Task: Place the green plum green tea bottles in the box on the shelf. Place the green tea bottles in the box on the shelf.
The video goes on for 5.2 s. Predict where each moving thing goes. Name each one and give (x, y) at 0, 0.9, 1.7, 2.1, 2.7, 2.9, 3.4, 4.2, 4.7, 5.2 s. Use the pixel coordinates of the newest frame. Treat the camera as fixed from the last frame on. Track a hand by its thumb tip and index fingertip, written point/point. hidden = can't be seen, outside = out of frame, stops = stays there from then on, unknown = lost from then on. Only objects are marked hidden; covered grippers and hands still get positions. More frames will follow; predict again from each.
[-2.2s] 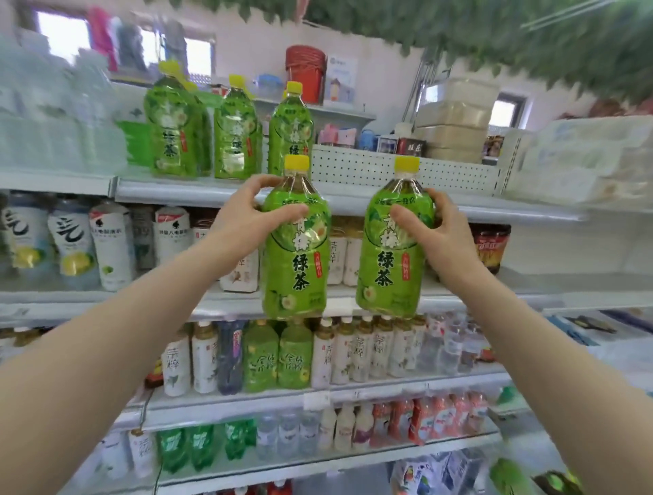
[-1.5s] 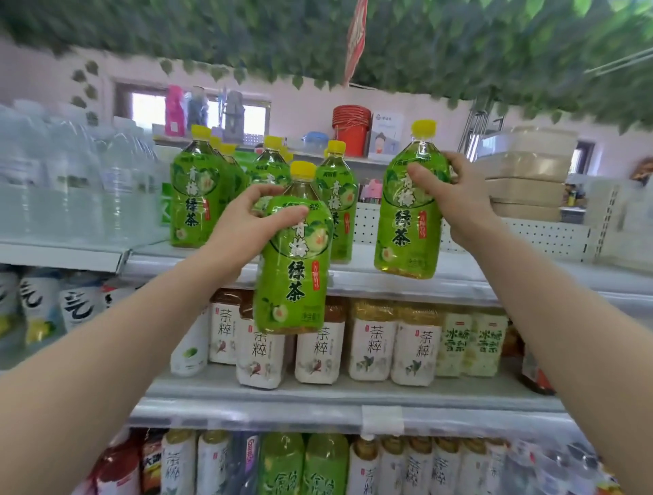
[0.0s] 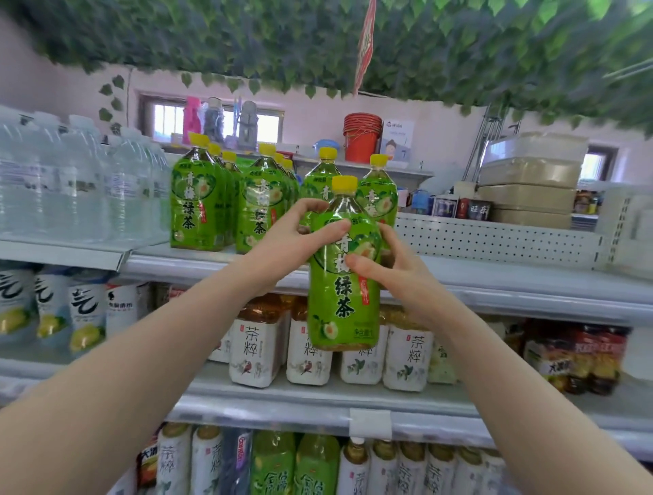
green plum tea bottle with yellow cap: (345, 272) (373, 215) (371, 220) (369, 219) (370, 208) stops
left hand: (354, 225)/(338, 205) (320, 223)/(318, 171) (324, 237)/(320, 173) (322, 239)/(318, 177) (285, 308)/(278, 265) (258, 398)/(256, 351) outside outside outside outside
right hand: (347, 261)/(356, 224) (372, 204)/(388, 176) (366, 212)/(383, 175) (370, 213)/(389, 175) (366, 300)/(376, 259) (354, 405)/(366, 358) outside outside outside outside

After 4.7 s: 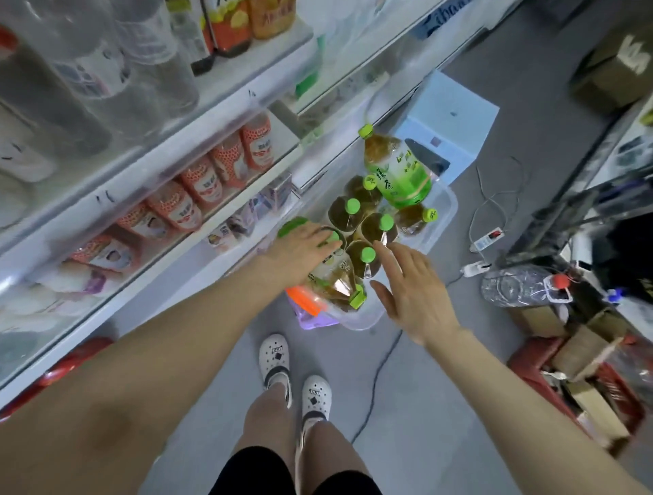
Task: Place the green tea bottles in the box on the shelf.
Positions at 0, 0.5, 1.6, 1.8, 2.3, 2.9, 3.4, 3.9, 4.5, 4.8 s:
green tea bottle with green gradient label: (395, 167) (388, 166) (393, 147) (389, 64) hidden hidden hidden hidden hidden hidden
green tea bottle with green gradient label: (329, 270) (336, 261) (316, 203) (288, 166) hidden hidden hidden hidden hidden hidden
left hand: (307, 271)/(340, 236) (310, 270)/(336, 234) (333, 212)/(275, 194) (320, 176)/(215, 156) unknown
right hand: (376, 279)/(381, 243) (392, 191)/(408, 154) (435, 154)/(428, 90) (471, 76)/outside unknown

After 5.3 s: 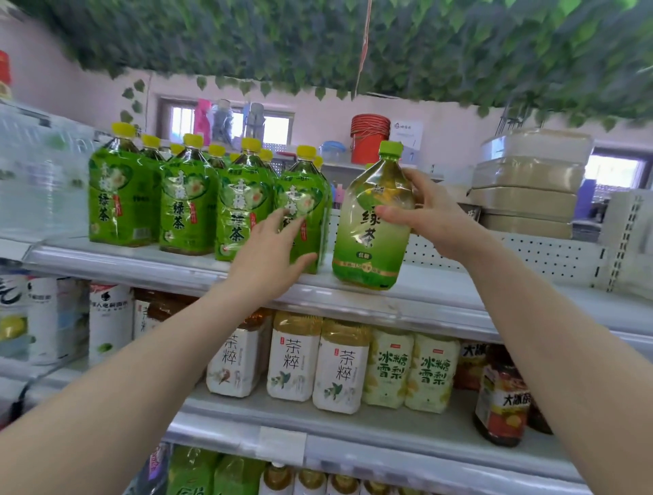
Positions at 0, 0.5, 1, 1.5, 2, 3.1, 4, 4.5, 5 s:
green tea bottle with green gradient label: (374, 225) (358, 228) (356, 230) (356, 230) (359, 225) stops
left hand: (316, 252)/(302, 211) (313, 264)/(303, 219) (312, 254)/(303, 212) (308, 262)/(302, 219) (362, 299)/(357, 253) outside outside outside outside
right hand: (375, 214)/(386, 172) (359, 219)/(370, 185) (347, 240)/(364, 185) (353, 240)/(370, 192) (436, 307)/(445, 258) outside outside outside outside

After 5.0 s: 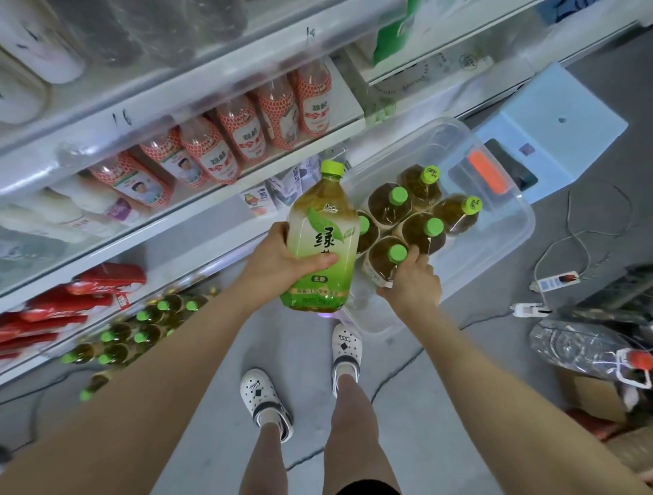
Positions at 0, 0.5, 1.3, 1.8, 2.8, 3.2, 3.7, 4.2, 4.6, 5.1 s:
green tea bottle with green gradient label: (321, 245) (307, 253) outside hidden hidden hidden hidden hidden hidden hidden
green tea bottle with white label: (387, 261) (370, 255) (329, 260) hidden hidden hidden hidden hidden hidden hidden
left hand: (341, 257)/(310, 235) (323, 259)/(288, 245) (79, 368)/(24, 247) unknown
right hand: (376, 289)/(413, 250) (372, 279)/(388, 245) (325, 214)/(373, 36) unknown

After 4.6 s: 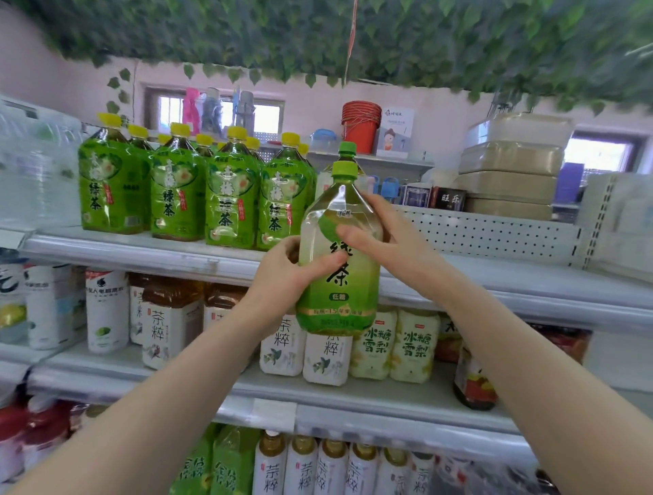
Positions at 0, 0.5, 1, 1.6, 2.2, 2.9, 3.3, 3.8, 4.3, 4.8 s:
green tea bottle with green gradient label: (340, 257) (435, 212) (412, 208) (399, 218) (394, 217) (391, 216) (391, 216) hidden hidden hidden
green tea bottle with white label: (340, 176) (340, 176) (351, 202) (350, 206) (349, 204) (346, 204) (340, 206) hidden hidden hidden
left hand: (343, 259)/(325, 240) (370, 226)/(357, 205) (345, 234)/(356, 195) (348, 236)/(357, 191) (350, 236)/(357, 189) (349, 238)/(354, 191) (403, 276)/(399, 232) outside/(569, 477) outside outside
right hand: (335, 229)/(342, 195) (434, 180)/(441, 155) (411, 184)/(419, 162) (392, 216)/(411, 166) (387, 229)/(400, 177) (393, 223)/(397, 182) (459, 278)/(464, 227) outside outside outside

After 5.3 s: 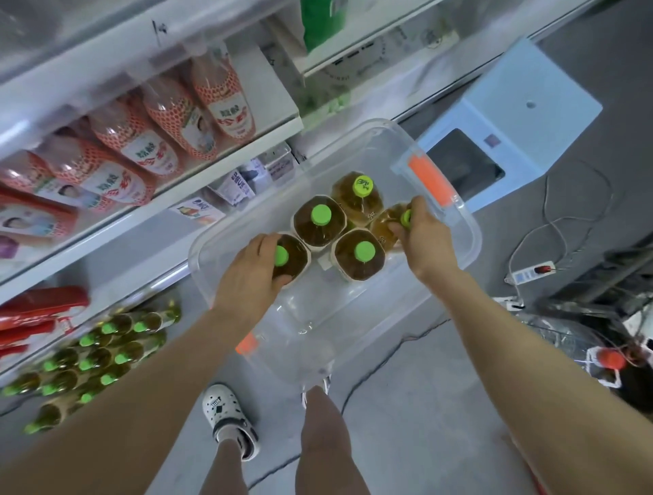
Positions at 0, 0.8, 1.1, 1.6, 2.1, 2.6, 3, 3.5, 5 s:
green tea bottle with green gradient label: (391, 227) (377, 174) (333, 198) (262, 218) (224, 244) (183, 249) outside hidden hidden
green tea bottle with white label: (359, 255) (359, 255) (359, 255) (359, 255) (355, 248) (354, 261) (281, 233) hidden hidden
left hand: (285, 279)/(277, 241) (369, 250)/(338, 152) (324, 265)/(300, 180) (273, 262)/(233, 203) (231, 280)/(197, 241) (195, 297)/(156, 251) outside unknown
right hand: (395, 220)/(406, 214) (420, 102)/(466, 105) (343, 96)/(375, 101) (372, 175)/(374, 157) (337, 268)/(373, 236) (344, 279)/(372, 240) (248, 259)/(317, 138) unknown

